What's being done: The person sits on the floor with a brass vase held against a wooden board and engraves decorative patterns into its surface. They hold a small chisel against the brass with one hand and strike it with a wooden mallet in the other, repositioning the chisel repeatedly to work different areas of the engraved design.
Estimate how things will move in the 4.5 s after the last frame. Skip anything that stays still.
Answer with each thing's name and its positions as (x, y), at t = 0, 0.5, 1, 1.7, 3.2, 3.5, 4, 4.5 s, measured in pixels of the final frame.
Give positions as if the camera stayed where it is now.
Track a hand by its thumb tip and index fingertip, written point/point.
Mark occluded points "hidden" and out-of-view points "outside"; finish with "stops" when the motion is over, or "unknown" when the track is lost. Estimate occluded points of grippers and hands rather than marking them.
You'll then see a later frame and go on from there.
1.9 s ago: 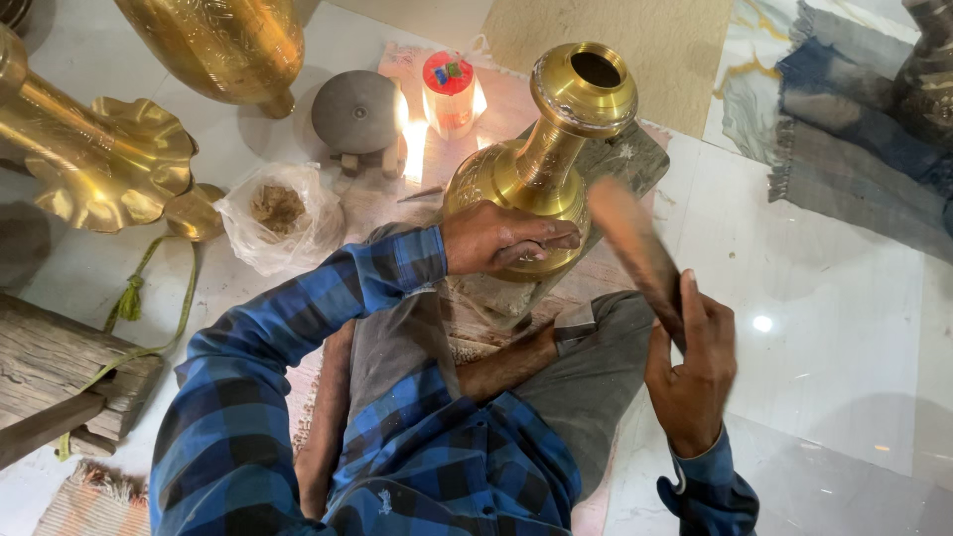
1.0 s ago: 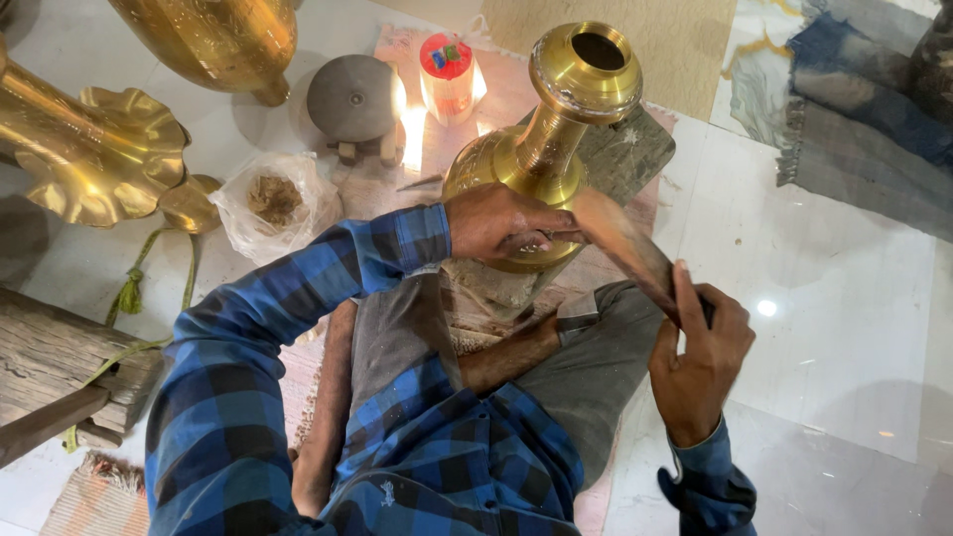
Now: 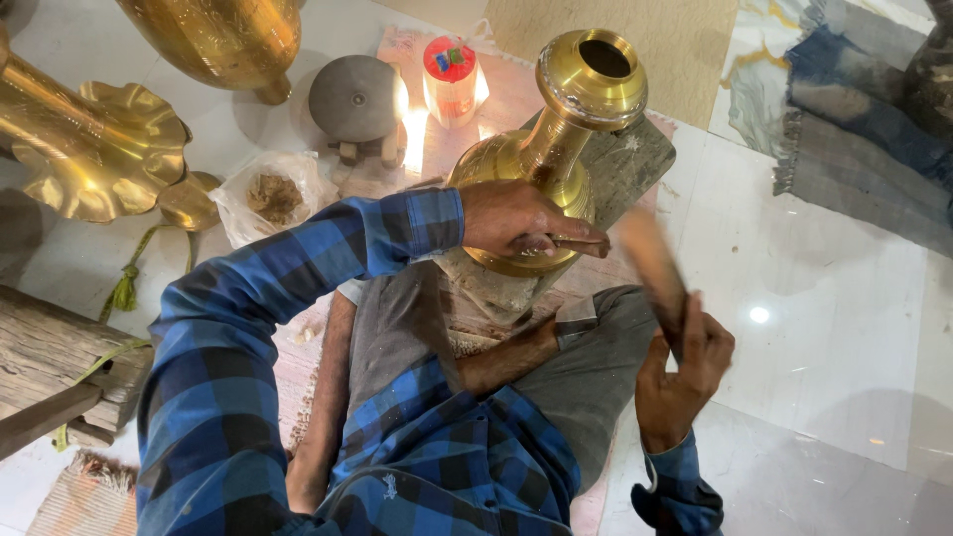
wooden mallet stick: (660, 280) (648, 290) (607, 282) (655, 243) (716, 288) (657, 277) (657, 279) (632, 268)
small metal chisel: (570, 241) (576, 246) (541, 217) (548, 229) (572, 233) (576, 234) (581, 236) (564, 216)
left hand: (552, 256)/(611, 234) (558, 260)/(617, 241) (544, 241)/(575, 196) (535, 240)/(568, 211) (553, 251)/(600, 222) (553, 252)/(601, 225) (557, 254)/(610, 228) (549, 241)/(588, 198)
right hand: (658, 336)/(694, 298) (648, 349)/(677, 305) (624, 341)/(637, 295) (674, 301)/(701, 249) (668, 323)/(711, 295) (666, 336)/(694, 291) (657, 337)/(685, 292) (670, 326)/(671, 278)

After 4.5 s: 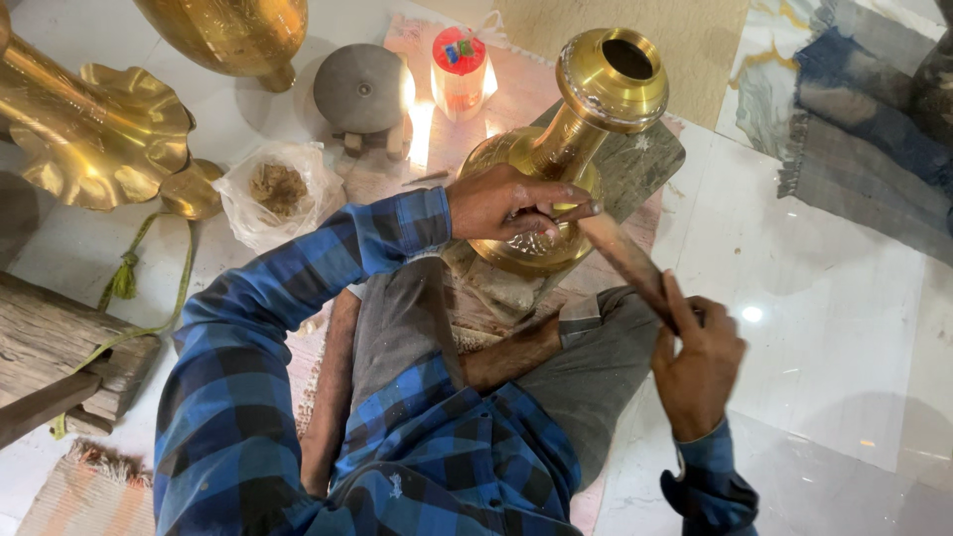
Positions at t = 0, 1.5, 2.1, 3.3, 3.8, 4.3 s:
wooden mallet stick: (634, 268) (770, 249) (678, 254) (731, 236) (682, 224) (698, 231)
left hand: (554, 239)/(595, 197) (562, 240)/(611, 204) (558, 243)/(610, 210) (557, 234)/(585, 198) (562, 231)/(585, 188) (563, 232)/(598, 183)
right hand: (670, 326)/(674, 279) (692, 297)/(750, 258) (686, 316)/(713, 272) (708, 300)/(759, 252) (720, 291)/(733, 236) (704, 289)/(741, 235)

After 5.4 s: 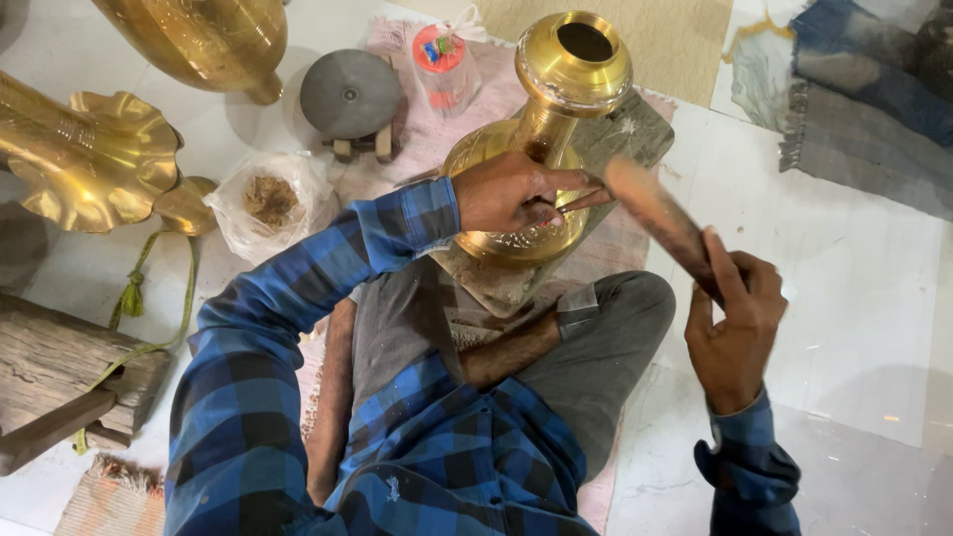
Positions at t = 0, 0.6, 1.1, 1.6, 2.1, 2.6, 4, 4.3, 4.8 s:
wooden mallet stick: (667, 228) (751, 231) (750, 236) (775, 264) (643, 260) (625, 218) (614, 256) (639, 257) (617, 243)
small metal chisel: (579, 203) (583, 207) (586, 209) (585, 210) (466, 131) (431, 125) (542, 234) (536, 226) (529, 228)
left hand: (551, 220)/(605, 178) (553, 223)/(603, 181) (545, 224)/(604, 189) (548, 230)/(602, 199) (488, 160)/(472, 112) (458, 136)/(434, 107) (532, 249)/(562, 217) (529, 244)/(551, 211) (516, 239)/(550, 214)
right hand: (701, 288)/(711, 237) (693, 286)/(748, 236) (687, 296)/(744, 251) (696, 299)/(766, 266) (612, 275)/(617, 264) (593, 220)/(591, 221) (622, 311)/(649, 270) (654, 315)/(687, 265) (669, 299)/(662, 253)

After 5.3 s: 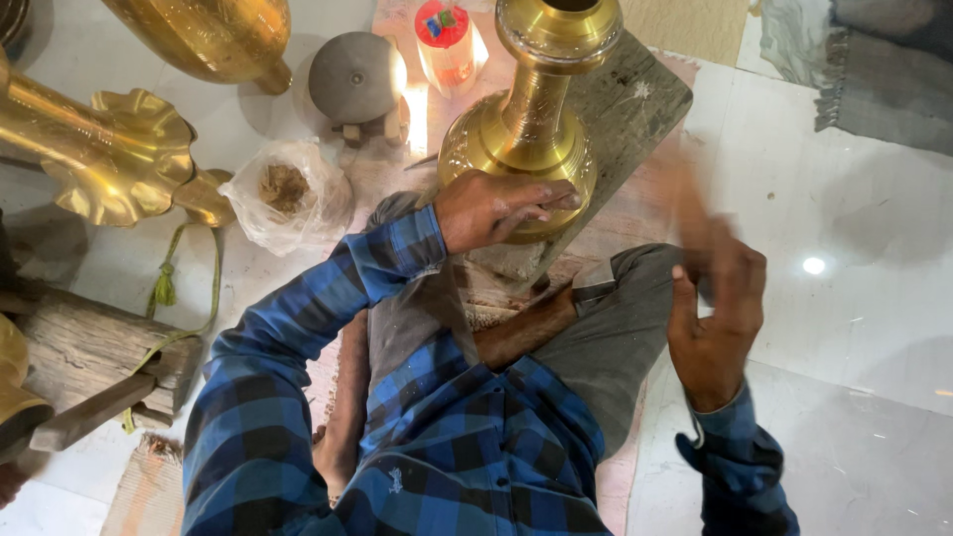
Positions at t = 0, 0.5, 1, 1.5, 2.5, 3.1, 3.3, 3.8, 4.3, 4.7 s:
wooden mallet stick: (691, 223) (765, 221) (772, 245) (616, 239) (650, 213) (750, 222) (713, 230) (729, 253) (626, 240) (655, 221)
small metal chisel: (552, 205) (557, 207) (565, 209) (539, 193) (549, 202) (566, 200) (569, 200) (575, 202) (551, 202) (555, 189)
left hand: (526, 216)/(562, 187) (540, 217)/(576, 189) (536, 239)/(590, 190) (534, 213)/(562, 170) (537, 214)/(570, 182) (548, 219)/(588, 181) (543, 218)/(592, 176) (543, 212)/(600, 183) (541, 214)/(574, 183) (543, 208)/(568, 163)
right hand: (680, 265)/(718, 220) (695, 267)/(764, 223) (696, 279)/(768, 246) (647, 292)/(656, 244) (704, 269)/(702, 223) (693, 268)/(756, 217) (688, 273)/(738, 225) (691, 284)/(747, 249) (651, 293)/(667, 247) (703, 268)/(699, 226)

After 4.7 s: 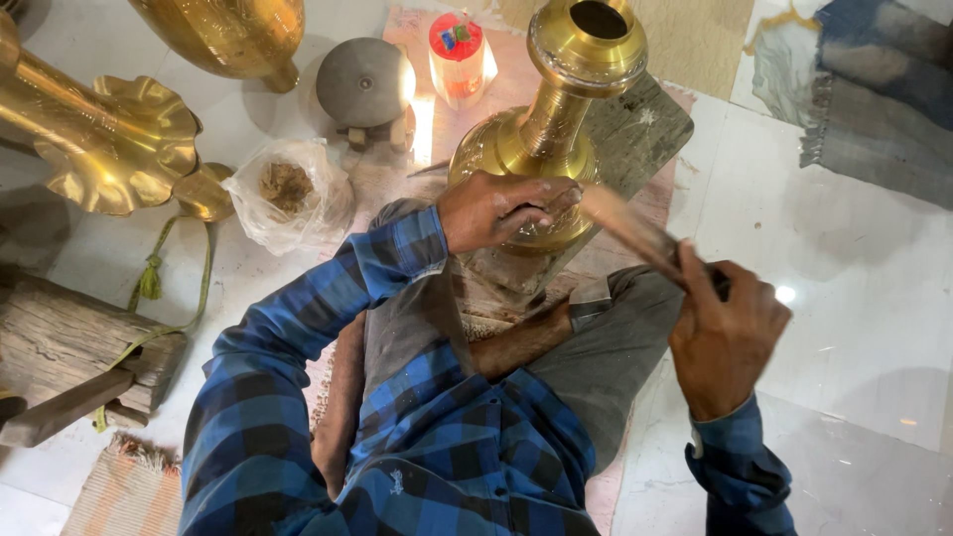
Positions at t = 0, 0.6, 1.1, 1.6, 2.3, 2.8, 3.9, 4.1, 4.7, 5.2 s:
wooden mallet stick: (649, 243) (678, 219) (714, 234) (749, 243) (633, 258) (666, 232) (667, 204) (729, 217) (672, 206) (714, 218)
small metal chisel: (555, 205) (564, 202) (572, 203) (578, 207) (559, 165) (557, 192) (563, 192) (568, 192) (571, 190) (561, 194)
left hand: (542, 223)/(570, 181) (545, 222)/(579, 183) (553, 221)/(594, 184) (553, 220)/(604, 182) (554, 202)/(575, 137) (551, 218)/(574, 175) (554, 216)/(582, 167) (553, 218)/(587, 171) (553, 216)/(590, 169) (549, 214)/(579, 173)
right hand: (693, 291)/(692, 250) (701, 272)/(730, 225) (697, 278)/(742, 232) (707, 284)/(760, 243) (661, 311)/(669, 261) (717, 274)/(715, 235) (722, 266)/(718, 216) (710, 257)/(744, 200) (708, 272)/(718, 223) (706, 263)/(741, 213)

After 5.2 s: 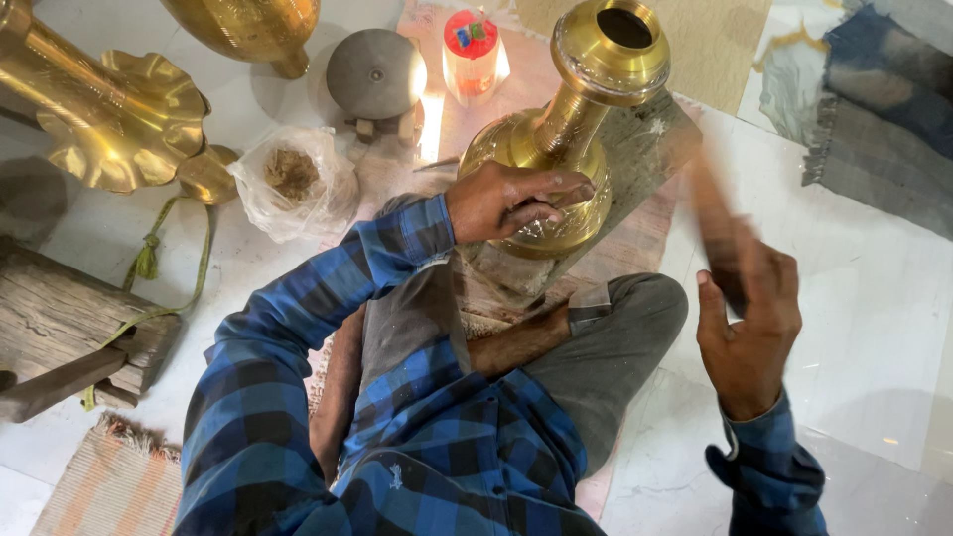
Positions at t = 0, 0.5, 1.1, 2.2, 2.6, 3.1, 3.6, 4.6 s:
wooden mallet stick: (719, 231) (645, 253) (586, 291) (574, 321) (571, 321) (562, 318) (562, 318) (727, 304)
small metal chisel: (566, 198) (486, 161) (379, 221) (313, 260) hidden hidden hidden (495, 211)
left hand: (553, 217)/(585, 178) (522, 181)/(525, 166) (400, 222)/(382, 204) (323, 251)/(323, 250) (346, 346)/(352, 353) (370, 383)/(371, 389) (339, 384)/(332, 391) (507, 225)/(510, 213)
right hand: (706, 275)/(744, 227) (666, 309)/(684, 263) (562, 304)/(598, 289) (567, 330)/(581, 307) (562, 332)/(574, 304) (612, 261)/(632, 232) (611, 239)/(630, 219) (650, 362)/(675, 315)

